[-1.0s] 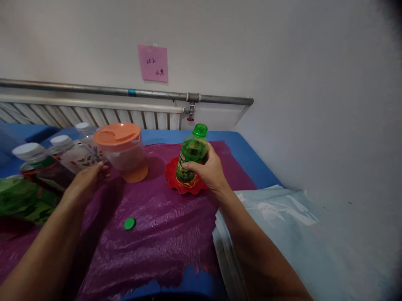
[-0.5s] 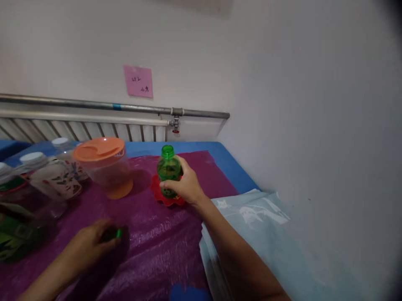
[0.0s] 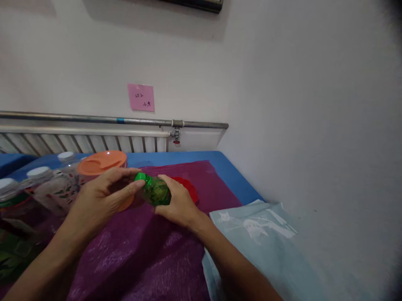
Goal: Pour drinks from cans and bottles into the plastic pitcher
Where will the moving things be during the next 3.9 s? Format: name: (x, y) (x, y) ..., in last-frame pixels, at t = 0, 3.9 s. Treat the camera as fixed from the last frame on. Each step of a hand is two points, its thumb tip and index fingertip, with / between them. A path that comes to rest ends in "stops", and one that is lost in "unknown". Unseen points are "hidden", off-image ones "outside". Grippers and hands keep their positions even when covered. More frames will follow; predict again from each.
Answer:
green plastic bottle: (156, 191) (204, 157)
green bottle cap: (140, 178) (208, 142)
red scalloped plate: (183, 191) (168, 203)
left hand: (146, 183)/(140, 174) (137, 206)/(140, 207)
right hand: (155, 208)/(154, 177) (189, 184)/(185, 183)

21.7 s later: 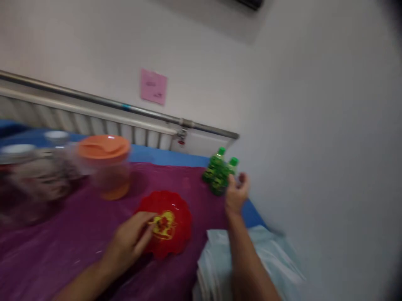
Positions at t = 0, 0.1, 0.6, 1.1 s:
clear bottle with white cap and green neck label: hidden outside outside (61, 219)
left hand: (150, 224)/(157, 217) (147, 221)/(154, 213) outside outside
right hand: (228, 173)/(237, 169) (220, 169)/(227, 159) (135, 225)/(131, 204) (85, 275)/(112, 204)

